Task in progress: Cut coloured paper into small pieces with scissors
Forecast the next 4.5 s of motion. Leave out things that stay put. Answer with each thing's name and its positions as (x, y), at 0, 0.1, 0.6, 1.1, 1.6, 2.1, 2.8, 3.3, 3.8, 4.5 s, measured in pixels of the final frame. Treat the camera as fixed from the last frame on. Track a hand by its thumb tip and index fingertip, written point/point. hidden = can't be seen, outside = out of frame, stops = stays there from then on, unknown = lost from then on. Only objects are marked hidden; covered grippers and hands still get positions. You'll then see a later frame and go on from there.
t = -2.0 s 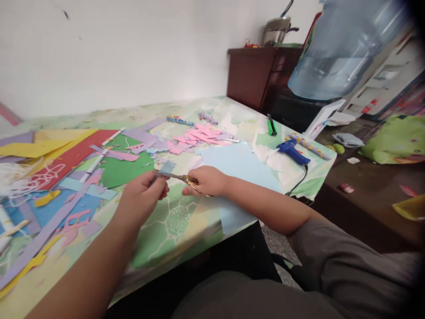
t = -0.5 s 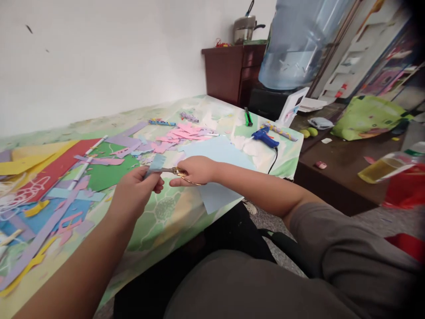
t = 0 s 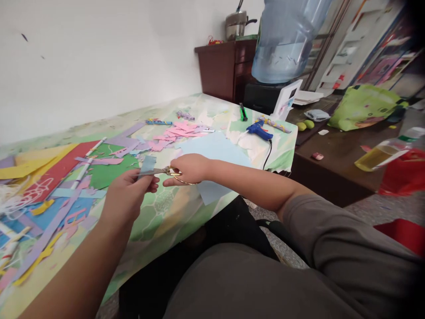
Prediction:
gold-handled scissors: (166, 170) (167, 171) (164, 166) (159, 160) (151, 165) (153, 165) (155, 166) (156, 168) stops
light blue paper strip: (148, 166) (148, 166) (144, 161) (134, 152) (128, 157) (129, 159) (137, 159) stops
left hand: (156, 176)/(158, 177) (157, 178)/(159, 178) (152, 168)/(153, 170) (136, 159)/(140, 163) (128, 163)/(134, 169) (130, 164)/(137, 172) (135, 164)/(142, 170) (137, 165)/(133, 170) (136, 164)/(134, 169) (136, 165)/(143, 169)
right hand: (164, 186)/(178, 174) (164, 186)/(179, 175) (162, 180)/(177, 169) (154, 170)/(171, 166) (146, 176)/(163, 171) (149, 178)/(166, 171) (152, 180)/(167, 171) (154, 180)/(169, 173) stops

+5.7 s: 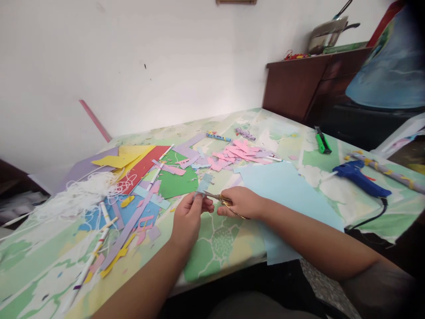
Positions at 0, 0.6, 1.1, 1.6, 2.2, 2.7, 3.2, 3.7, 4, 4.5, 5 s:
left hand: (201, 194)/(207, 199) (205, 195)/(210, 202) (203, 195)/(209, 204) (205, 195)/(211, 206) (205, 194)/(211, 201) (203, 193)/(207, 202) (207, 195)/(211, 207) (203, 196)/(208, 202) (205, 197)/(208, 208) (206, 197)/(210, 203) (204, 198)/(208, 209)

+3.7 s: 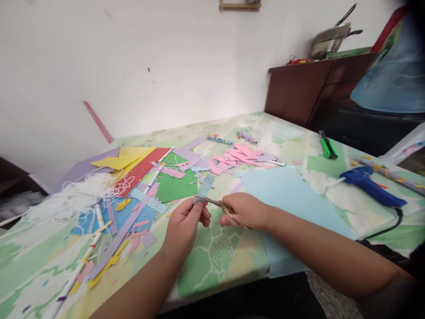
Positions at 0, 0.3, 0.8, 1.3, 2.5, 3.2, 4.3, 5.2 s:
gold-handled scissors: (221, 205) (220, 206) (221, 207) (220, 207) (223, 220) (240, 181) (299, 208) (318, 231)
light blue paper strip: (205, 187) (206, 190) (206, 187) (203, 187) (189, 205) (222, 188) hidden hidden
large light blue paper sheet: (290, 209) (290, 209) (290, 209) (290, 209) (290, 209) (290, 209) (290, 209) (304, 246)
left hand: (202, 201)/(207, 208) (203, 202)/(207, 215) (204, 202)/(208, 209) (202, 204)/(207, 215) (194, 201)/(197, 210) (210, 208)/(212, 216) (186, 225)/(183, 220) (232, 203)/(231, 206)
right hand: (217, 224)/(230, 215) (216, 226)/(230, 217) (216, 224)/(230, 217) (218, 227)/(230, 217) (223, 241)/(232, 223) (228, 187)/(232, 186) (297, 221)/(306, 214) (318, 247)/(325, 239)

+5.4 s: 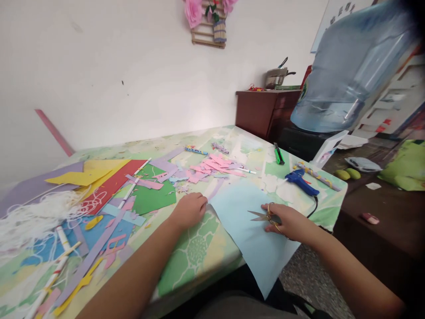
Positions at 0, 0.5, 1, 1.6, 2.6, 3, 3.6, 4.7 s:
gold-handled scissors: (268, 217) (225, 204) (209, 223) (199, 213) (212, 186) (230, 173) hidden (268, 297)
large light blue paper sheet: (252, 229) (245, 228) (233, 228) (233, 228) (233, 228) (237, 232) (196, 208) (211, 256)
left hand: (205, 204)/(205, 207) (200, 215)/(197, 220) (184, 207)/(189, 202) (184, 207)/(190, 204) (171, 199)/(164, 189) (208, 214)/(200, 209) (155, 228)/(146, 231) (241, 271)/(248, 282)
right hand: (267, 230)/(269, 222) (221, 216)/(228, 212) (211, 206)/(213, 243) (202, 199)/(197, 231) (219, 176)/(210, 195) (237, 165)/(226, 179) unknown

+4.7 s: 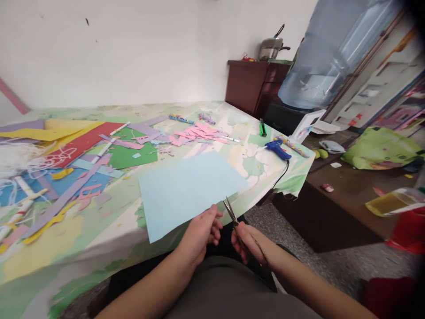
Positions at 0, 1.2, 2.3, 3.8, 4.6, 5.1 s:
gold-handled scissors: (236, 225) (226, 232) (221, 237) (226, 242) (225, 238) (224, 234)
large light blue paper sheet: (188, 189) (181, 192) (177, 194) (177, 198) (181, 194) (184, 188)
left hand: (216, 207)/(221, 217) (203, 214)/(210, 221) (202, 219)/(209, 227) (202, 217)/(206, 230) (203, 218)/(203, 232) (201, 212)/(202, 227)
right hand: (238, 221)/(232, 243) (223, 232)/(224, 252) (217, 239)/(221, 256) (220, 241)/(225, 260) (220, 239)/(225, 256) (218, 234)/(223, 256)

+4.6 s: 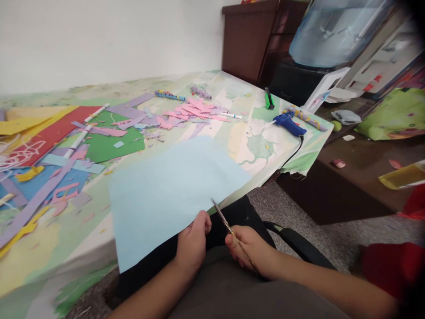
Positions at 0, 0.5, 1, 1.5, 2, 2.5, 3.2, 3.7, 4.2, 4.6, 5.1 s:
gold-handled scissors: (231, 233) (229, 230) (262, 211) (243, 229) (221, 250) (203, 259) (192, 262) (188, 261) (187, 263) (186, 265) (187, 276)
large light blue paper sheet: (173, 191) (176, 183) (161, 192) (163, 188) (182, 172) (185, 184) (182, 183) (186, 186) (189, 187) (190, 188) (190, 193)
left hand: (204, 213)/(205, 229) (200, 206)/(204, 223) (141, 221)/(143, 239) (180, 222)/(185, 228) (186, 201)/(172, 220) (167, 234)/(170, 240) (166, 234)/(173, 236) (167, 237)/(175, 242) (168, 238)/(174, 246) (170, 238)/(174, 247) (172, 243)/(175, 255)
right hand: (225, 237)/(232, 252) (223, 232)/(230, 252) (262, 223)/(251, 228) unknown

